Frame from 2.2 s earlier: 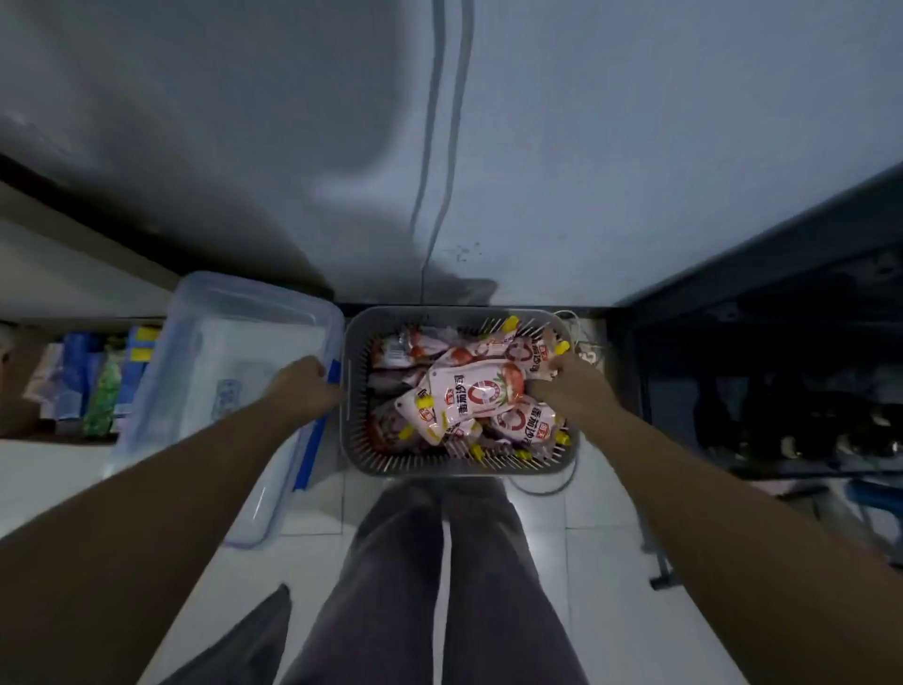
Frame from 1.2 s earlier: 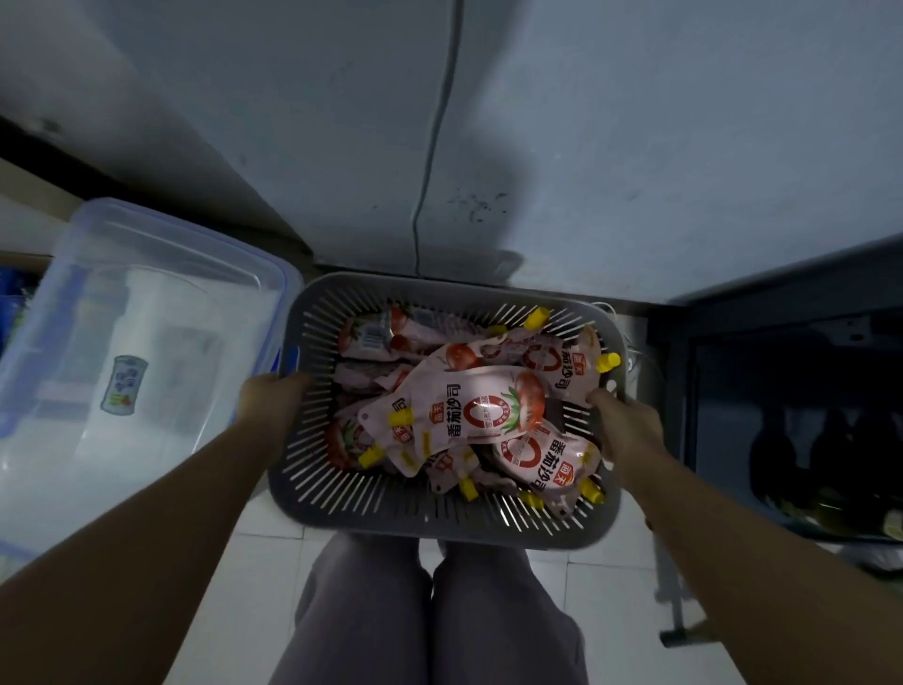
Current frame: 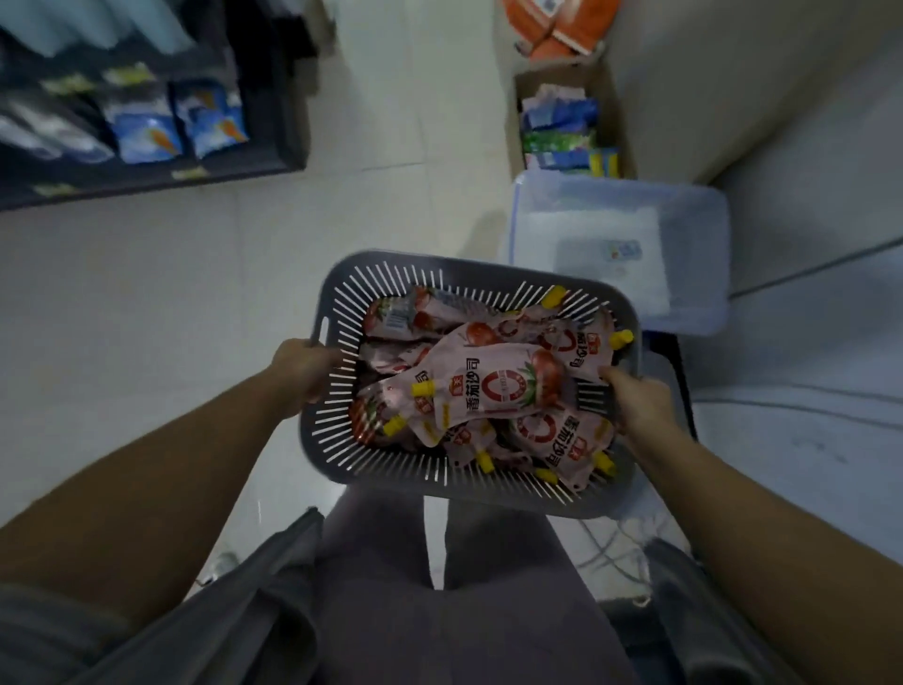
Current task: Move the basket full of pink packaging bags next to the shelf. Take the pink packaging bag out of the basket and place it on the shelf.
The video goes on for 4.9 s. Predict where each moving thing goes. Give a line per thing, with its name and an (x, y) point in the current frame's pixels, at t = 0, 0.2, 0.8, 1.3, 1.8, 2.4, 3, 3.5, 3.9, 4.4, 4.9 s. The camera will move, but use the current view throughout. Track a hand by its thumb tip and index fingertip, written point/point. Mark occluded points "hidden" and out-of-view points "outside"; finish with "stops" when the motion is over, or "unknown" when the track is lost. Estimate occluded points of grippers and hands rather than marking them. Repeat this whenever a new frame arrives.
gray plastic basket: (471, 384) (344, 357) outside outside outside outside outside outside outside outside outside
left hand: (340, 362)/(336, 364) (221, 367)/(215, 379) outside outside outside outside outside outside outside outside outside
right hand: (595, 370)/(601, 382) (479, 305)/(490, 314) (83, 192)/(91, 193) outside outside outside outside outside outside outside outside

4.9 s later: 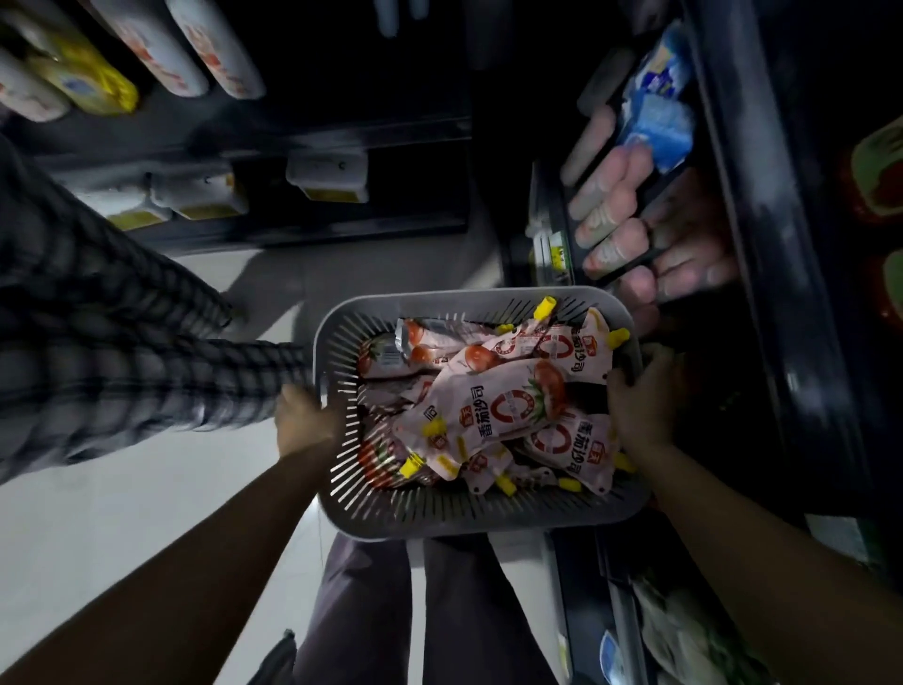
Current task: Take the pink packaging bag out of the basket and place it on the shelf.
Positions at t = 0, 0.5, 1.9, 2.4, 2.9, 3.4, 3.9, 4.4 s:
pink ketchup pouch: (497, 401) (485, 407) (547, 418) (677, 316) hidden hidden hidden hidden
pink ketchup pouch: (435, 452) (435, 453) (466, 378) (495, 333) hidden hidden hidden hidden
left hand: (338, 373)/(325, 406) (421, 446)/(420, 435) (472, 384)/(454, 387) (469, 287)/(506, 303) unknown
right hand: (617, 374)/(635, 360) (500, 425)/(493, 357) (540, 413)/(548, 405) (681, 317)/(646, 289) unknown

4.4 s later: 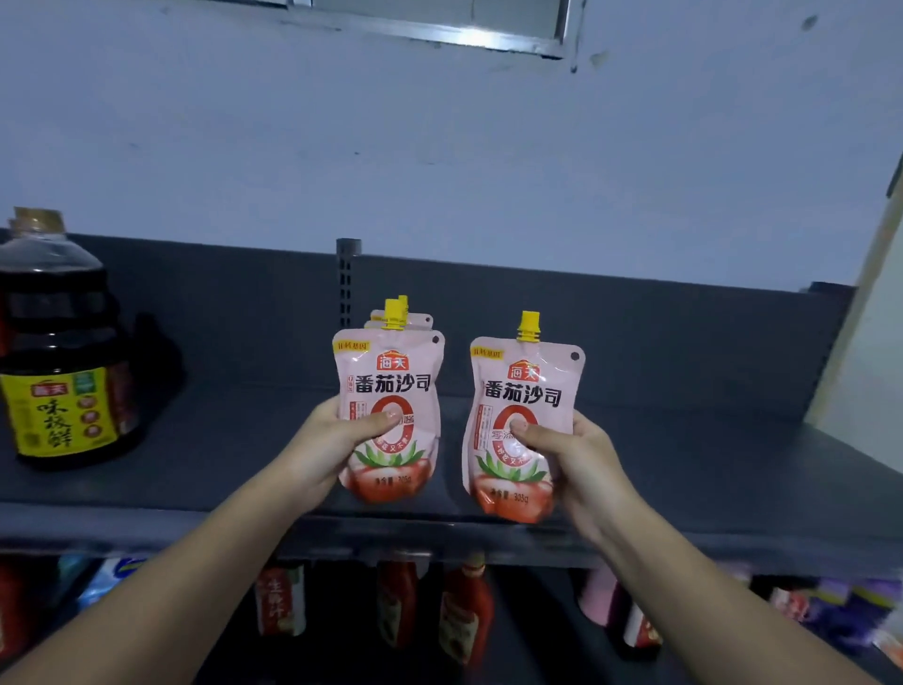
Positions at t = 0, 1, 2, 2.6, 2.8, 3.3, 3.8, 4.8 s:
pink ketchup pouch: (519, 428) (453, 405) (468, 405) (384, 406) (381, 405) (390, 404) (389, 403) hidden
pink ketchup pouch: (389, 412) (389, 390) (393, 385) (397, 342) (397, 342) (397, 342) (397, 342) hidden
left hand: (400, 420)/(403, 400) (393, 394)/(398, 376) (381, 410)/(378, 387) (384, 443)/(388, 400) (370, 437)/(373, 398) (375, 433)/(378, 393) (356, 446)/(349, 410) outside
right hand: (507, 431)/(508, 409) (447, 411)/(447, 396) (460, 431)/(457, 413) (387, 440)/(385, 415) (375, 436)/(380, 411) (388, 434)/(395, 408) (403, 435)/(425, 412) outside

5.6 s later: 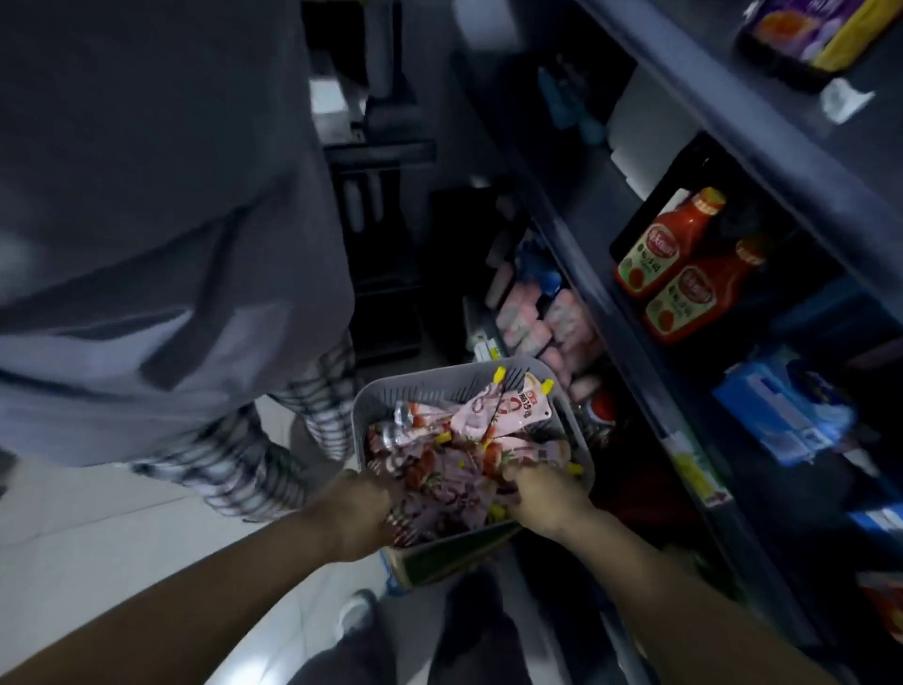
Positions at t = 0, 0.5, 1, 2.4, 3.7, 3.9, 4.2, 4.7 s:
pink ketchup pouch: (444, 491) (444, 491) (455, 487) (449, 445) (459, 290) (499, 248) (818, 275) hidden
pink ketchup pouch: (525, 458) (525, 458) (519, 462) (514, 435) (563, 323) (642, 304) outside hidden
left hand: (399, 516)/(394, 491) (445, 487)/(447, 450) (452, 478)/(460, 446) (459, 436)/(465, 436) (482, 311)/(485, 287) (527, 257)/(529, 239) (886, 305)/(879, 258) unknown
right hand: (502, 494)/(505, 479) (544, 481)/(535, 464) (528, 466)/(520, 437) (495, 444)/(501, 434) (553, 323)/(556, 303) (629, 312)/(635, 272) outside unknown

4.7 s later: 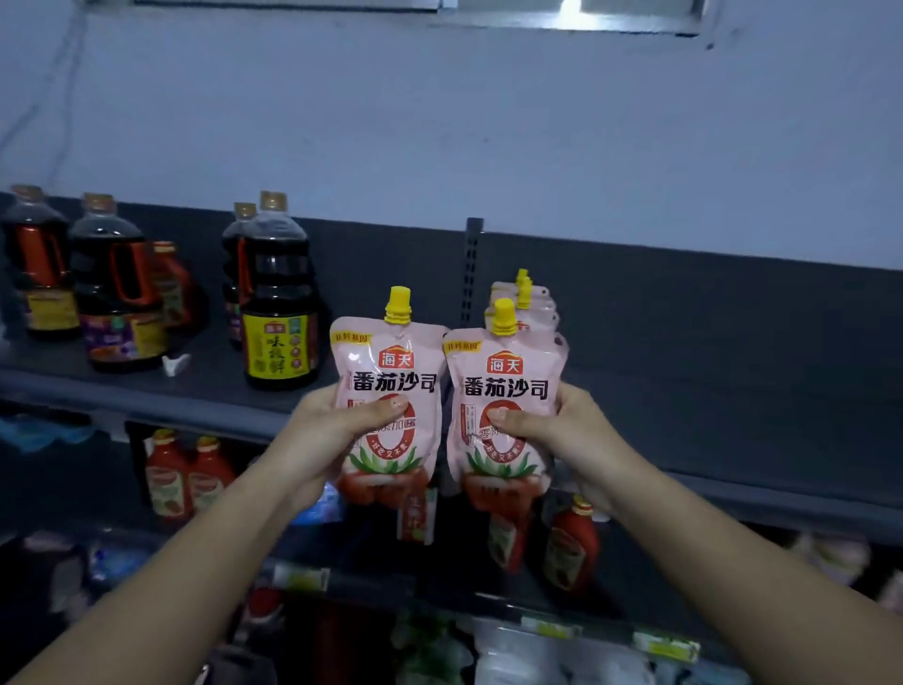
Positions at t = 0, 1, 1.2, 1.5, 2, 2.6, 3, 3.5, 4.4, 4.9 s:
pink ketchup pouch: (391, 411) (643, 372) (637, 363) (639, 360) (633, 357) (608, 333) (606, 334) (612, 332) (624, 333) (624, 333)
pink ketchup pouch: (502, 419) (740, 382) (728, 373) (722, 372) (725, 371) (702, 351) (697, 347) (698, 348) (697, 358) (697, 358)
left hand: (404, 411)/(405, 394) (644, 373)/(635, 358) (638, 369)/(631, 351) (638, 371)/(630, 353) (624, 396)/(608, 359) (603, 365)/(588, 341) (600, 366)/(585, 342) (606, 366)/(585, 349) (642, 398)/(630, 375) (421, 633)/(389, 566)
right hand: (488, 422)/(493, 396) (723, 384)/(720, 373) (712, 378)/(711, 367) (709, 378)/(702, 367) (716, 409)/(712, 376) (695, 381)/(699, 356) (691, 376)/(694, 355) (689, 374)/(705, 361) (688, 412)/(674, 395) (536, 537)/(493, 502)

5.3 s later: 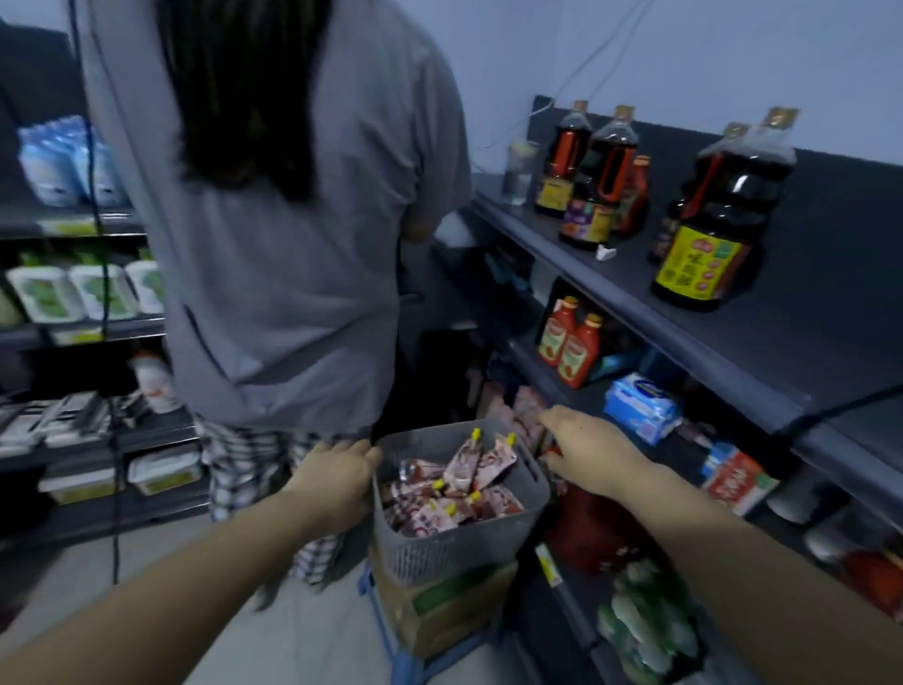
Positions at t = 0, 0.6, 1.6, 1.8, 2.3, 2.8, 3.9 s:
pink ketchup pouch: (435, 517) (435, 517) (435, 517) (435, 517) (428, 515) (434, 489) (435, 491)
pink ketchup pouch: (463, 465) (463, 465) (463, 465) (463, 465) (465, 472) (485, 491) (479, 487)
left hand: (370, 488)/(380, 447) (381, 477)/(388, 459) (417, 503)/(410, 488) (416, 510)/(403, 487) (413, 496)/(415, 484) (439, 499)/(427, 497) (438, 495)/(417, 494)
right hand: (547, 448)/(536, 421) (508, 453)/(501, 432) (479, 476)/(479, 466) (465, 477)/(465, 474) (458, 464)/(459, 477) (485, 487)/(480, 487) (471, 493)/(473, 487)

